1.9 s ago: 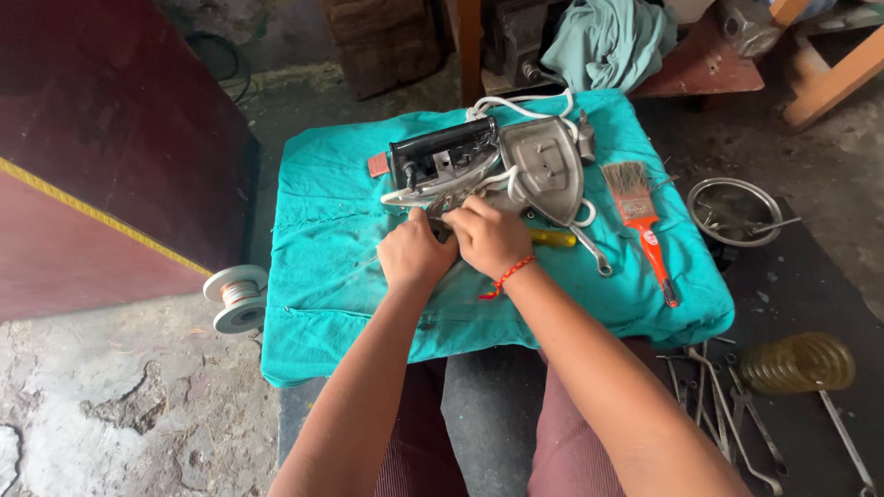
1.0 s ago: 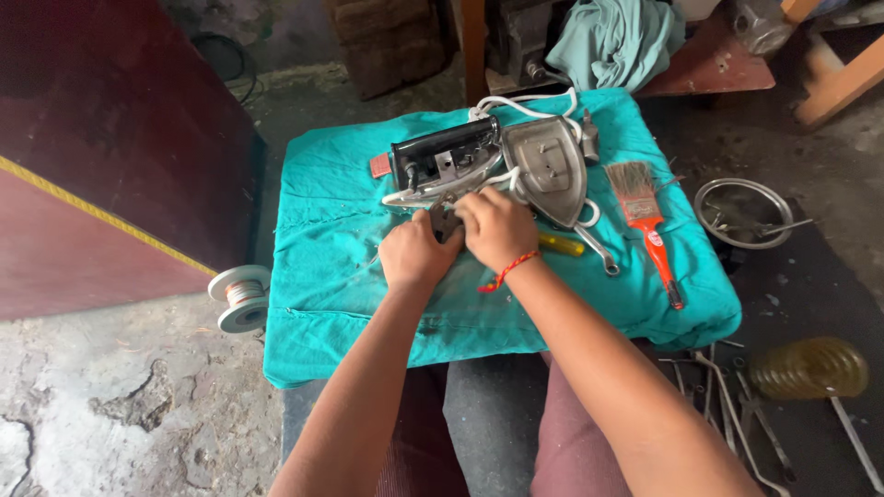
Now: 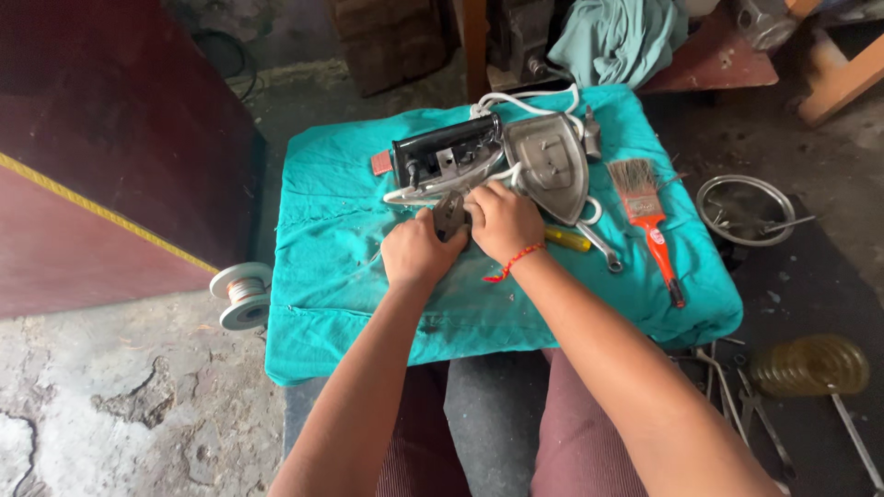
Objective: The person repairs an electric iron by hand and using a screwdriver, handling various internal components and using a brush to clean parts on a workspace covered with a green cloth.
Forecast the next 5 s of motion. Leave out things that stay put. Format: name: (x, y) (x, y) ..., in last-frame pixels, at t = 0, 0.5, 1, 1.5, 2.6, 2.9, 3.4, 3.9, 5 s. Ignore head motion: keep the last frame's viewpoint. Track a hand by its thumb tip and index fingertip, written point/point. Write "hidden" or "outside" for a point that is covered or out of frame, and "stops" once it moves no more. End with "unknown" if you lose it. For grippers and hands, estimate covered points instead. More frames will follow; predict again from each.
right hand: (471, 206)/(473, 206) (462, 207)/(463, 208) (466, 202)/(468, 204) (474, 199)/(475, 199) (466, 207)/(464, 206) (460, 221)/(457, 219) (461, 200)/(462, 199) (460, 210)/(456, 209) (471, 204)/(471, 203)

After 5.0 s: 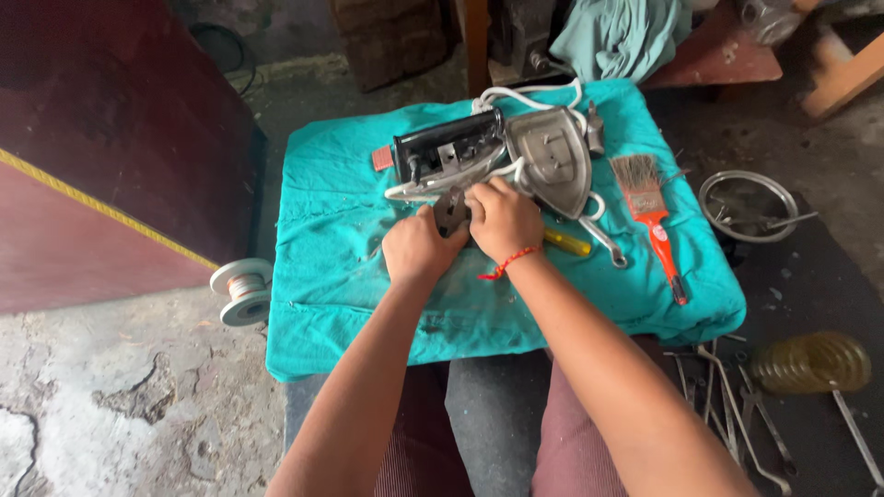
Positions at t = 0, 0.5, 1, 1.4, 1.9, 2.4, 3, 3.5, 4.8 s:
dark metal iron plate: (449, 210) (448, 214) (446, 214) (450, 214) (447, 218) (447, 216) (444, 212) (418, 206) (430, 215)
left hand: (466, 230)/(430, 227) (462, 228)/(432, 226) (463, 229)/(431, 226) (468, 231)/(432, 229) (462, 230)/(432, 229) (465, 232)/(431, 233) (457, 223)/(429, 232) (418, 207)/(415, 200) (425, 209)/(422, 206)

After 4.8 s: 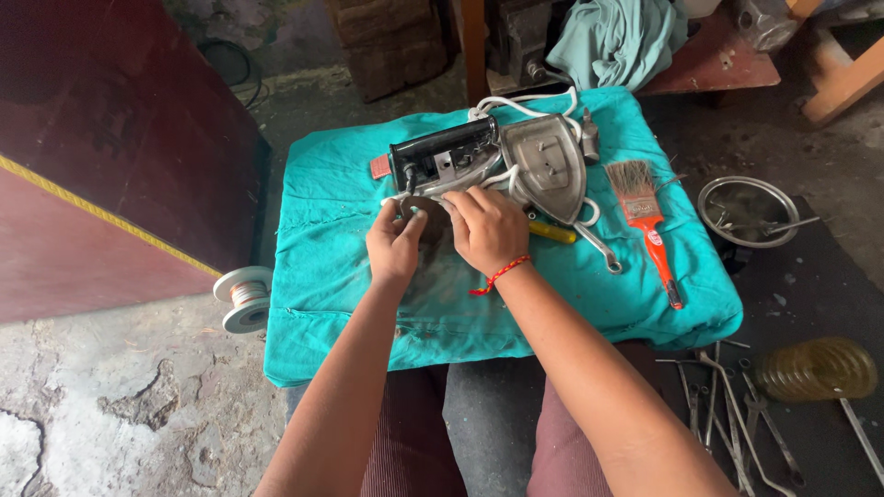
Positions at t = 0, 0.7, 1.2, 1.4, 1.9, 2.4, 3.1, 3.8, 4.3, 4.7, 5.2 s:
dark metal iron plate: (425, 218) (431, 207) stops
left hand: (420, 212)/(417, 210) (427, 218)/(423, 218) (424, 217)/(431, 219) (423, 218)/(430, 225) (423, 222)/(429, 225) (423, 218)/(428, 233) (429, 221)/(431, 235) (426, 217)/(428, 224) (419, 215)/(424, 229) stops
right hand: (449, 202)/(448, 198) (440, 220)/(439, 214) (440, 217)/(441, 214) (443, 211)/(443, 209) (439, 221)/(436, 218) (440, 218)/(439, 214) (458, 194)/(457, 193) (442, 214)/(443, 212) stops

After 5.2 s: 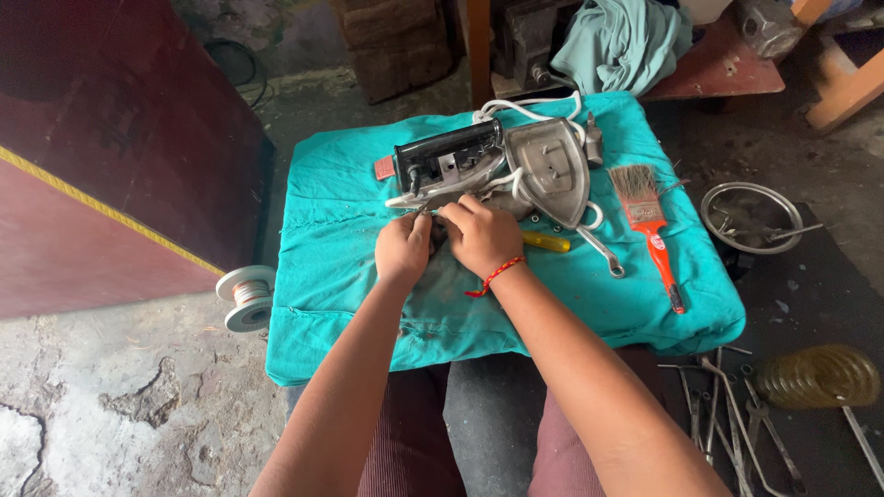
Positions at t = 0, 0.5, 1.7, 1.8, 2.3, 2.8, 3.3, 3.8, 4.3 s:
dark metal iron plate: (437, 211) (436, 211) (439, 214) (435, 210) (425, 215) (419, 221) (434, 232) (442, 231) (441, 235)
left hand: (425, 212)/(430, 233) (426, 214)/(425, 226) (418, 215)/(423, 228) (410, 216)/(418, 219) (402, 220)/(409, 222) (419, 221)/(405, 201) (421, 221)/(422, 206) (432, 211)/(429, 227) (434, 209)/(428, 215)
right hand: (447, 219)/(444, 215) (448, 215)/(444, 216) (465, 205)/(463, 198) (466, 200)/(465, 196) (463, 201)/(456, 191) (447, 207)/(444, 202) (462, 219)/(459, 215) (465, 221)/(460, 213) (467, 232)/(462, 230)

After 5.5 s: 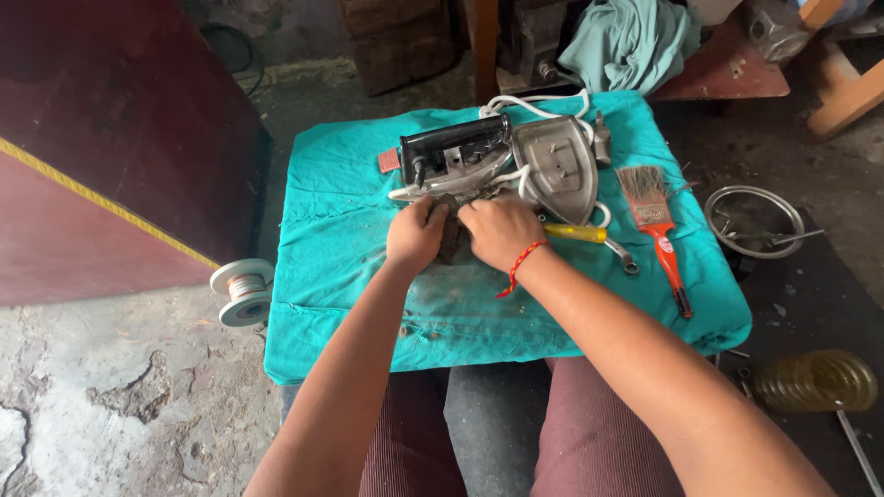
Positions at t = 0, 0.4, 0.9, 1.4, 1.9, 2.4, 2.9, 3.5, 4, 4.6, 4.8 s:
yellow-handled screwdriver: (569, 231) (564, 242) (570, 232) (564, 243) (561, 233) (555, 237) (554, 242) (556, 231) (554, 228) (570, 208) (566, 224)
dark metal iron plate: (450, 231) (447, 228) (449, 229) (446, 223) (440, 225) (439, 226) (437, 221) (438, 227) (432, 229) (438, 227) (441, 228)
left hand: (444, 205)/(438, 208) (441, 205)/(434, 211) (444, 208)/(444, 212) (439, 200)/(434, 207) (434, 200)/(439, 210) (432, 200)/(439, 208) (426, 198)/(436, 197) (430, 197)/(440, 200) (426, 197)/(437, 204) (432, 199)/(441, 202) (435, 200)/(438, 207)
right hand: (477, 225)/(474, 224) (473, 246)/(470, 244) (469, 212)/(473, 212) (471, 244)/(468, 242) (465, 217)/(465, 221) (461, 221)/(459, 219) (450, 204)/(452, 202) (459, 205)/(456, 199) (457, 221)/(449, 220) (471, 203)/(465, 202) (466, 203)/(462, 203)

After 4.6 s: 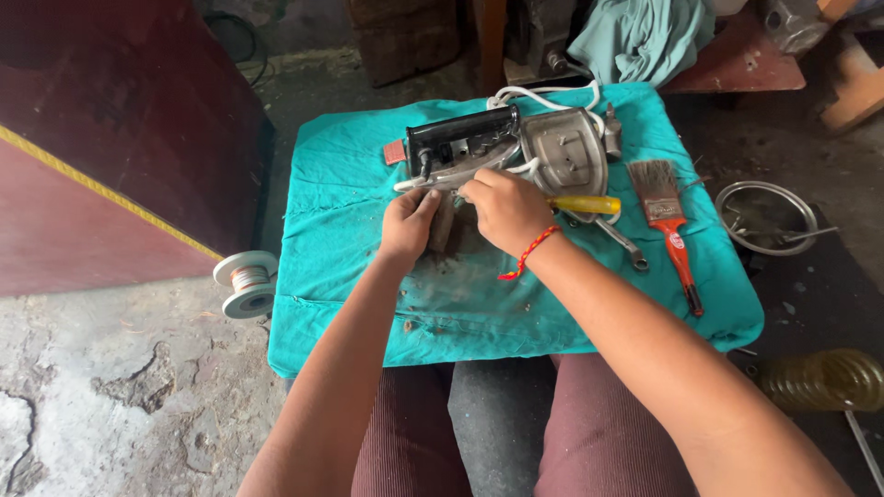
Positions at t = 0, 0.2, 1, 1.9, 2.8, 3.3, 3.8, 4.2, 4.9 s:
yellow-handled screwdriver: (576, 203) (571, 219) (573, 211) (557, 225) (559, 238) (558, 236) (566, 245) (568, 243) (588, 226)
dark metal iron plate: (442, 221) (445, 222) (446, 221) (441, 221) (439, 204) (438, 205) (449, 217) (451, 220) (468, 203)
left hand: (436, 193)/(445, 196) (439, 194)/(442, 201) (434, 192)/(445, 199) (430, 191)/(441, 197) (435, 204)/(434, 198) (437, 203)/(437, 201) (452, 203)/(423, 181) (520, 342)/(512, 312) (471, 294)/(450, 275)
right hand: (475, 197)/(469, 196) (471, 197)/(466, 197) (470, 204)/(460, 203) (459, 209)/(451, 208) (465, 223)/(460, 218) (460, 229)/(459, 225) (468, 219)/(467, 215) (468, 216)/(467, 215) (485, 198)/(481, 195)

